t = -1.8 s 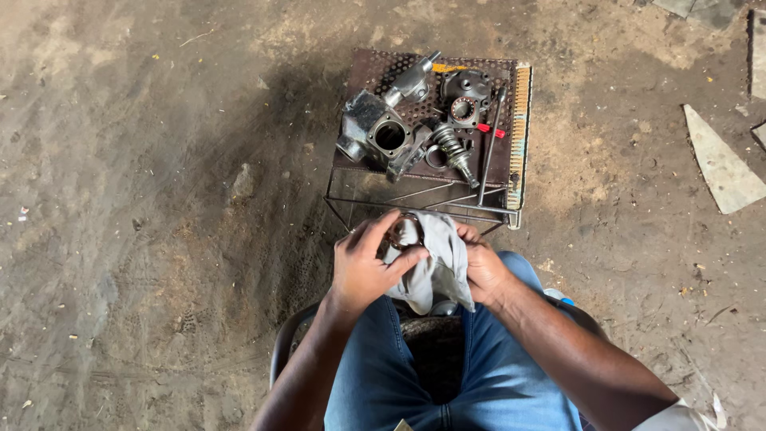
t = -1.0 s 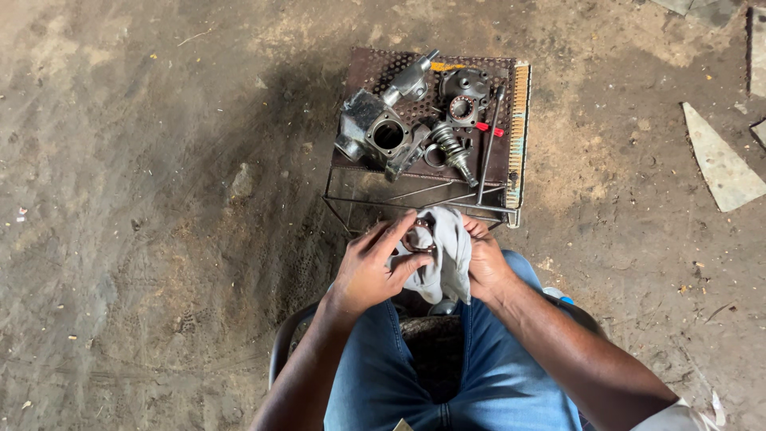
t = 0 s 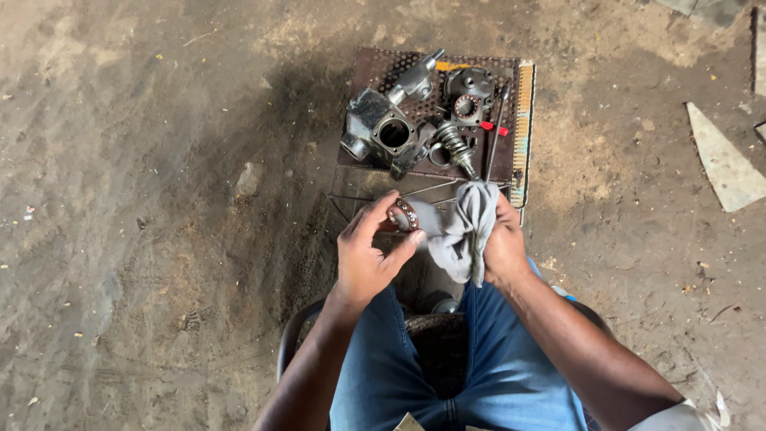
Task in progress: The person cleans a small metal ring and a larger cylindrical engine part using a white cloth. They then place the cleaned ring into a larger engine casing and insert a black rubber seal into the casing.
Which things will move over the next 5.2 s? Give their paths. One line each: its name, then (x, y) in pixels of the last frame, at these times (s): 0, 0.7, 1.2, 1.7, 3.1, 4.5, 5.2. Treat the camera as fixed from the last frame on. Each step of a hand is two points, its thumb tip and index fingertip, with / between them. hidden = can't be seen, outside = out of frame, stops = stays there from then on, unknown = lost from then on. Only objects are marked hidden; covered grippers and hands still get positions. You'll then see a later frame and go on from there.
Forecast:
white cloth: (464, 235) (443, 254) (442, 218) (377, 260) (426, 328) (428, 233) (401, 201)
small ball bearing cage ring: (402, 215) (436, 236) (421, 226) hidden (379, 199) (385, 175) (391, 187)
left hand: (417, 235)/(393, 196) (433, 244)/(410, 198) (422, 243)/(413, 207) (386, 216)/(379, 191) (373, 206)/(363, 187) (376, 188)/(371, 160) (391, 197)/(391, 177)
right hand: (466, 206)/(462, 196) (469, 213)/(454, 208) (441, 236)/(433, 221) (388, 294)/(366, 292) (437, 315)/(429, 306) (445, 176)/(440, 179) (406, 184)/(409, 166)

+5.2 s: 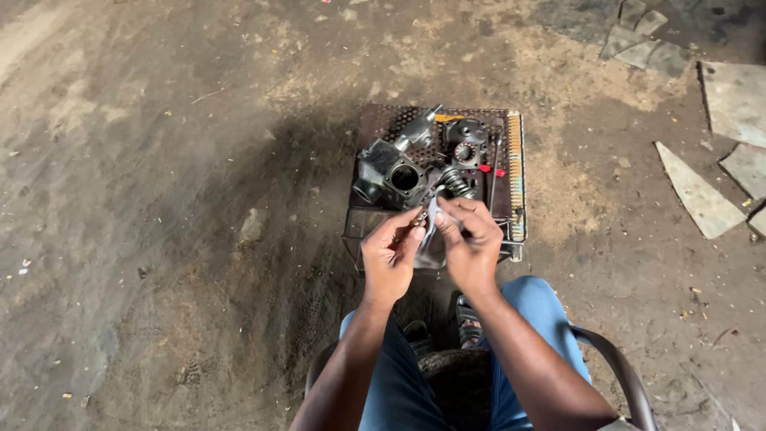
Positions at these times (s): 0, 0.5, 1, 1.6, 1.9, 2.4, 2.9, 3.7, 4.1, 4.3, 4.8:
white cloth: (431, 233) (422, 244) (427, 254) (437, 253) (443, 275) (453, 250) (444, 262) (433, 258) (431, 269) (421, 269) (445, 255)
small ball bearing cage ring: (420, 220) (411, 209) (413, 210) (419, 217) (428, 224) (435, 232) (424, 219) (425, 220) (427, 222) (429, 224) (430, 228)
left hand: (420, 230)/(419, 211) (407, 221)/(405, 204) (406, 217)/(413, 208) (423, 236)/(416, 194) (431, 246)/(429, 204) (431, 242)/(435, 215) (424, 233)/(424, 196) (418, 235)/(422, 199) (433, 243)/(430, 201) (432, 246)/(429, 206) (435, 247)/(436, 209)
right hand: (434, 217)/(438, 201) (429, 213)/(427, 199) (429, 228)/(432, 218) (461, 225)/(454, 216) (437, 237)/(440, 229) (442, 221)/(446, 214) (448, 213)/(448, 206) (459, 232)/(435, 228) (435, 234)/(435, 223) (435, 235)/(438, 230) (437, 228)/(450, 223)

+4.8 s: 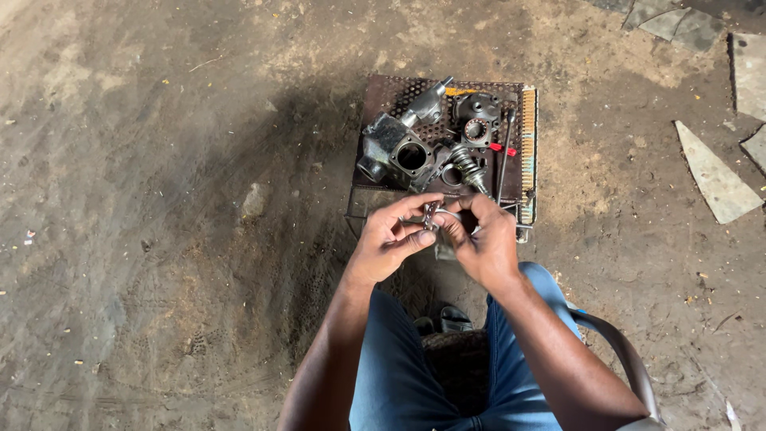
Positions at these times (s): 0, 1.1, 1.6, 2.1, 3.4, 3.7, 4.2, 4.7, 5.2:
white cloth: (445, 245) (439, 251) (437, 248) (437, 251) (439, 255) (440, 264) (448, 269) (436, 262) (446, 264)
small ball bearing cage ring: (431, 217) (433, 212) (430, 206) (446, 209) (434, 213) (439, 212) (426, 211) (438, 217) (438, 210)
left hand: (435, 237)/(438, 197) (436, 231)/(440, 197) (444, 227)/(427, 186) (434, 221)/(431, 186) (435, 232)/(433, 192) (439, 230)/(437, 193) (411, 224)/(426, 186) (434, 233)/(438, 194) (453, 232)/(430, 185)
right hand: (437, 217)/(452, 213) (443, 217)/(447, 205) (467, 211)/(465, 206) (468, 208)/(466, 202) (444, 217)/(443, 205) (448, 217)/(448, 207) (461, 216)/(459, 207) (445, 224)/(453, 223) (463, 212)/(458, 202)

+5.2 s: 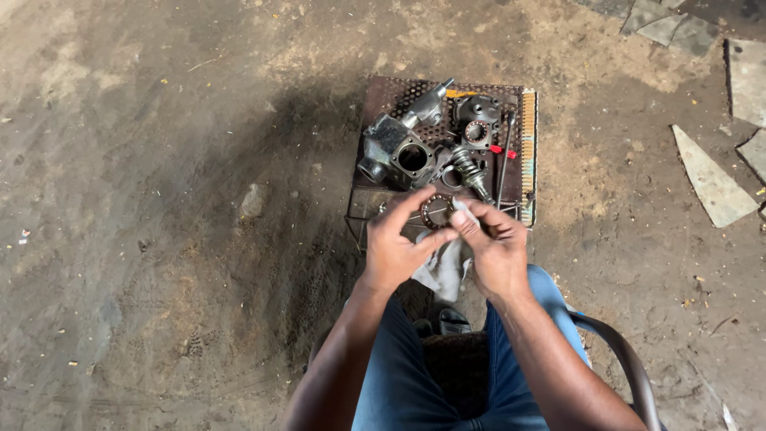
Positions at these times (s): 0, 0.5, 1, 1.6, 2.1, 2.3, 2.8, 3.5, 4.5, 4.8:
white cloth: (446, 266) (443, 269) (448, 262) (455, 257) (442, 259) (447, 259) (434, 261) (444, 276) (416, 246) (376, 201)
small ball bearing cage ring: (438, 212) (435, 210) (436, 214) (441, 223) (435, 218) (440, 216) (432, 219) (432, 221) (500, 209) (517, 183)
left hand: (454, 233)/(431, 186) (441, 232)/(431, 187) (443, 238)/(436, 192) (442, 237)/(443, 213) (421, 218)/(438, 195) (433, 226)/(444, 201) (437, 229)/(440, 195) (429, 230)/(428, 186) (381, 207)/(387, 200) (333, 184)/(356, 169)
right hand: (463, 214)/(458, 204) (459, 215)/(450, 214) (458, 220)/(459, 211) (457, 216)/(466, 212) (460, 215)/(461, 207) (453, 214)/(458, 213) (444, 232)/(446, 227) (441, 239)/(449, 205) (500, 202)/(496, 202) (526, 181)/(528, 179)

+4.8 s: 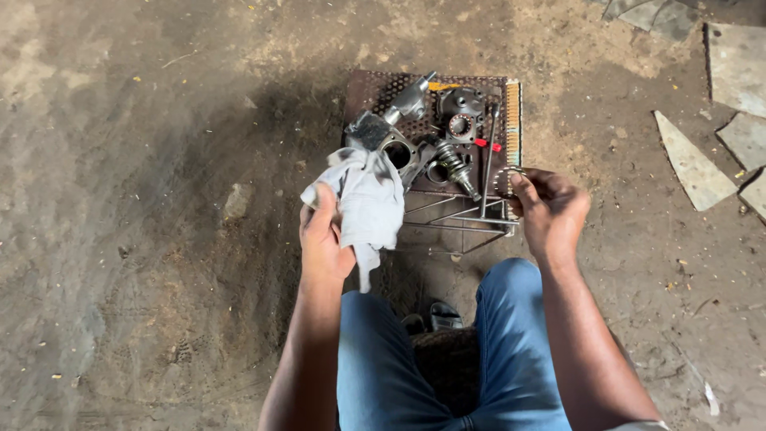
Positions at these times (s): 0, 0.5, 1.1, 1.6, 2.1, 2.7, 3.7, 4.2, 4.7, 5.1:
white cloth: (365, 206) (374, 209) (374, 199) (369, 204) (368, 210) (373, 213) (400, 237) (419, 205) (436, 238) (464, 227)
small ball bearing cage ring: (509, 182) (472, 127) (460, 124) stops
smooth steel bearing race ring: (437, 172) (437, 172) (437, 172) (437, 172) (432, 183) (436, 206) (456, 206) (443, 230) (414, 228) (403, 218)
steel worm gear shaft: (456, 169) (456, 169) (456, 169) (456, 169) (449, 168) (441, 171) stops
left hand: (320, 190)/(344, 173) (366, 210)/(352, 190) (365, 201)/(357, 179) (343, 187)/(350, 169) (344, 193)/(350, 175) (344, 194)/(355, 172) (405, 223)/(407, 200) (443, 264)/(440, 206) (385, 248)/(416, 210) (383, 242)/(398, 199)
right hand: (518, 179)/(520, 176) (481, 123)/(484, 119) (471, 122)/(473, 119) (433, 190)/(445, 178) (433, 197)/(438, 193) (439, 216)/(441, 214) (470, 210)/(465, 217) (457, 231)/(449, 237) (457, 203)/(444, 211) (516, 200)/(495, 202)

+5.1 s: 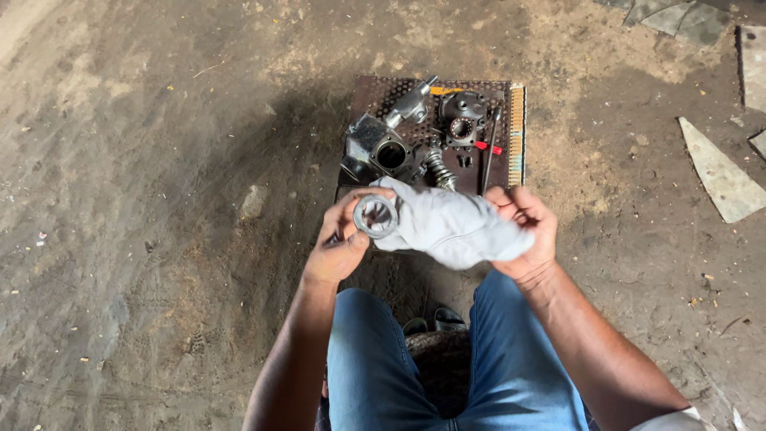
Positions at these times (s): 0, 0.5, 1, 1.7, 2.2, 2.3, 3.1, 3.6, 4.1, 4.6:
white cloth: (449, 227) (452, 238) (458, 262) (448, 252) (452, 260) (455, 259) (450, 245) (459, 253) (452, 235) (463, 229)
smooth steel bearing race ring: (376, 215) (398, 229) (434, 237) (420, 233) (422, 230) (423, 230) (426, 226) (428, 234) (417, 223) (432, 226)
left hand: (363, 239)/(383, 200) (392, 257)/(406, 209) (441, 263)/(445, 218) (423, 265)/(425, 213) (429, 284)/(440, 233) (438, 281)/(439, 229) (425, 251)/(427, 206) (433, 253)/(430, 207) (416, 243)/(415, 202) (418, 236)/(428, 208)
right hand: (507, 202)/(485, 204) (451, 257)/(439, 236) (448, 229)/(436, 225) (428, 258)/(425, 239) (427, 264)/(428, 247) (433, 248)/(432, 237) (442, 244)/(444, 240) (441, 243)/(444, 226) (443, 253)/(441, 247) (444, 236)/(446, 227)

